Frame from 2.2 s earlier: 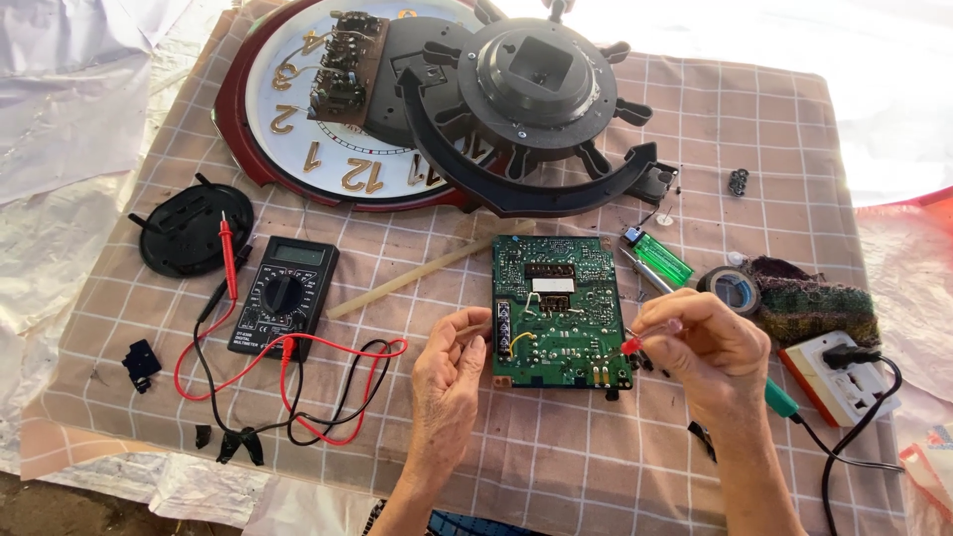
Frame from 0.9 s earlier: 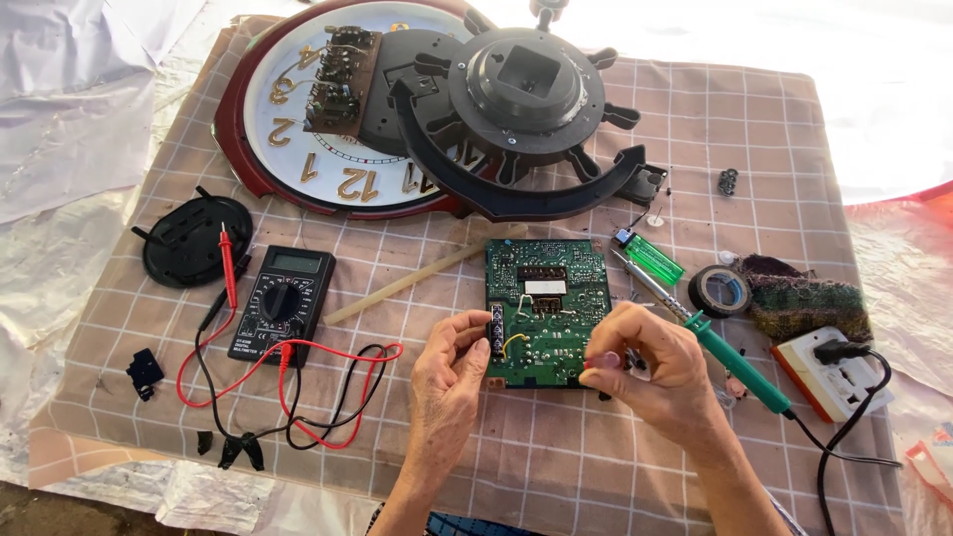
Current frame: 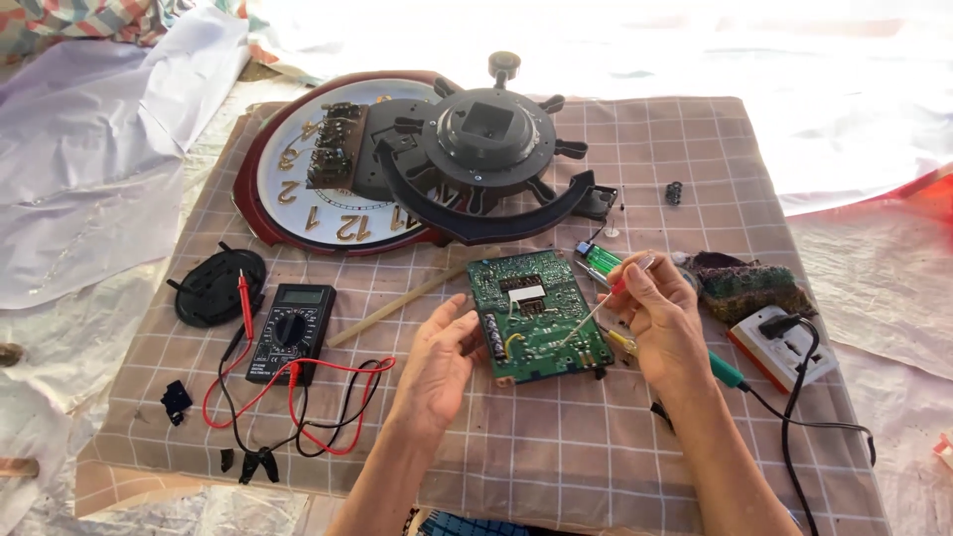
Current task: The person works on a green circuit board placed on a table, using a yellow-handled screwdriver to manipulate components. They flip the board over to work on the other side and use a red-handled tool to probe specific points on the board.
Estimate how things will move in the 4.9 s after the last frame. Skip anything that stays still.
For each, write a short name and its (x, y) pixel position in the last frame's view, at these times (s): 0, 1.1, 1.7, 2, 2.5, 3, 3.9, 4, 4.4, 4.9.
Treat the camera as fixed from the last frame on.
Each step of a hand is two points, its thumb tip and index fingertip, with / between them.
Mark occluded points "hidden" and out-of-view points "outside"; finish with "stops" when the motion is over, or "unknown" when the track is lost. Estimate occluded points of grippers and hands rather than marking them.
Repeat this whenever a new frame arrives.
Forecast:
green and brown circuit board: (536, 316) (548, 350) (516, 344) (516, 344) (516, 344) (516, 344) (516, 325) (514, 320) (490, 270) (492, 318)
screwdriver with clear and red handle: (608, 301) (617, 307) (606, 306) (608, 299) (587, 330) (622, 305) (647, 289) (651, 288) (666, 285) (654, 287)
small metal screw: hidden hidden hidden (477, 330) (542, 340) (584, 298) hidden hidden hidden (606, 285)
left hand: (475, 314)/(466, 291) (496, 341)/(491, 303) (439, 322)/(439, 321) (474, 336)/(480, 331) (536, 341)/(542, 346) (519, 375)/(503, 329) (509, 381)/(534, 329) (499, 375)/(522, 325) (454, 323)/(473, 311) (444, 354)/(449, 338)
right hand: (635, 265)/(631, 266) (631, 272)/(621, 271) (618, 273)/(610, 269) (615, 275)/(607, 276) (549, 356)/(548, 337) (596, 302)/(588, 301) (624, 281)/(620, 279) (627, 278)/(624, 278) (641, 277)/(637, 275) (621, 287)/(616, 276)

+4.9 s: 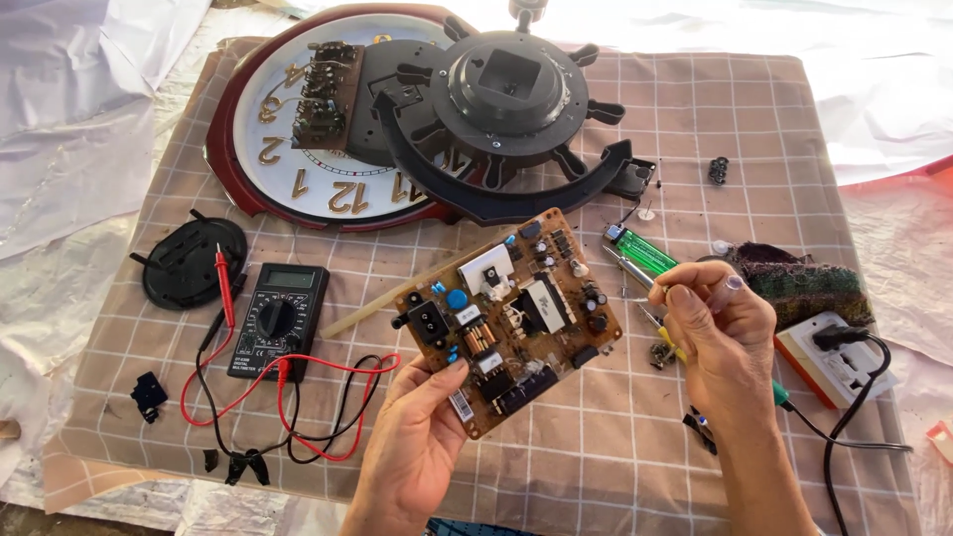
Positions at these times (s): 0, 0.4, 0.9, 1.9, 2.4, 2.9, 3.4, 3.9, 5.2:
green and brown circuit board: (509, 322) (525, 327) (493, 323) (495, 335) (502, 347) (500, 346) (504, 343) stops
screwdriver with clear and red handle: (719, 299) (713, 303) (699, 301) (674, 299) (603, 320) (596, 343) (593, 341) (604, 337) (607, 336)
left hand: (453, 368)/(459, 345) (473, 377)/(480, 352) (461, 371)/(463, 349) (487, 388)/(476, 352) (501, 381)/(480, 348) (503, 379)/(482, 350) (506, 377)/(485, 349) (510, 370)/(502, 363) (512, 373)/(502, 363)
right hand: (675, 297)/(669, 282) (663, 306)/(661, 287) (594, 311)/(593, 300) (695, 285)/(716, 278) (609, 339)/(601, 317) (593, 351)/(601, 340) (589, 354)/(603, 338) (607, 343)/(622, 337) (596, 363)/(636, 313)

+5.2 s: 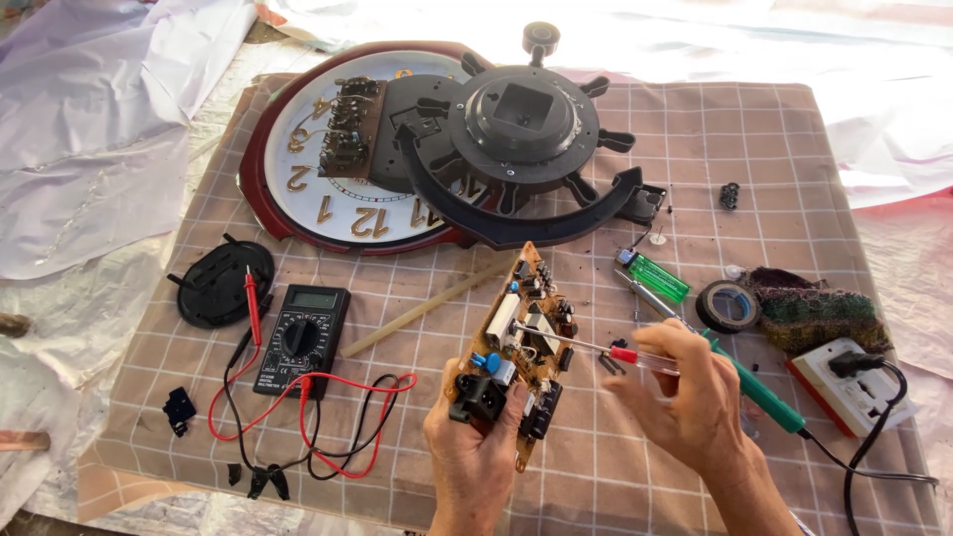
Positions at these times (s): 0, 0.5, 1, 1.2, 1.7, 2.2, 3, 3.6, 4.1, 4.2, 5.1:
green and brown circuit board: (517, 353) (513, 353) (517, 352) (512, 353) (513, 352) (514, 351) (510, 346) (510, 330) (502, 330) stops
screwdriver with clear and red handle: (616, 353) (610, 357) (619, 355) (611, 360) (616, 353) (616, 359) (599, 355) (596, 351) (576, 358) (576, 360) (600, 350)
left hand: (524, 388)/(513, 378) (521, 386)/(511, 377) (524, 388)/(512, 366) (520, 388)/(510, 375) (521, 389)/(510, 379) (522, 388)/(511, 384) (510, 386)/(493, 360) (511, 369)/(498, 341) (509, 367)/(484, 322) (507, 369)/(478, 314) (511, 367)/(479, 308)
right hand: (606, 380)/(645, 331) (609, 367)/(636, 354) (620, 361)/(619, 339) (611, 368)/(638, 359) (618, 360)/(636, 353) (596, 383)/(620, 333) (591, 362)/(607, 354) (597, 355)/(604, 355) (577, 369)/(586, 356) (579, 370)/(591, 359) (606, 368)/(635, 329)

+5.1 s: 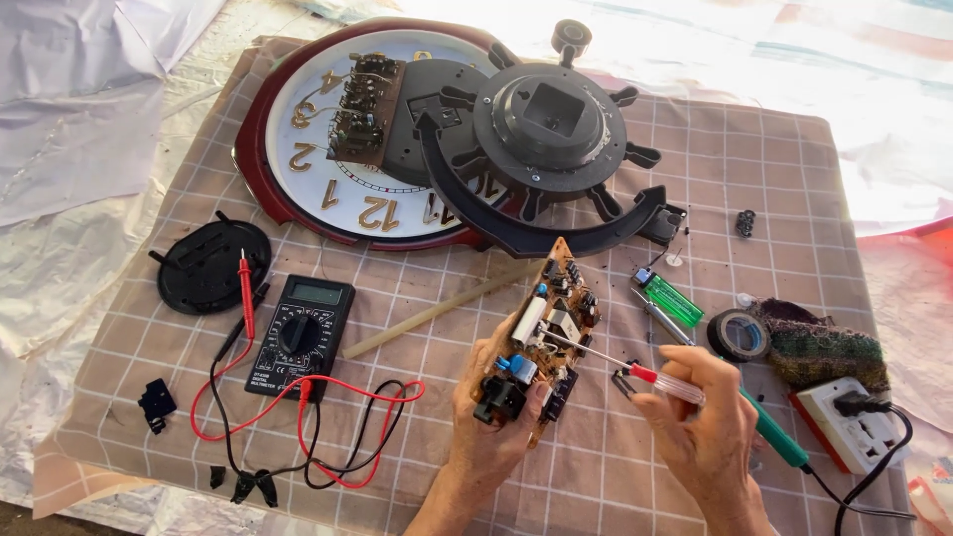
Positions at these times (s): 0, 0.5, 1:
right hand: (642, 389)/(671, 351) (650, 392)/(677, 383) (638, 410)/(701, 374)

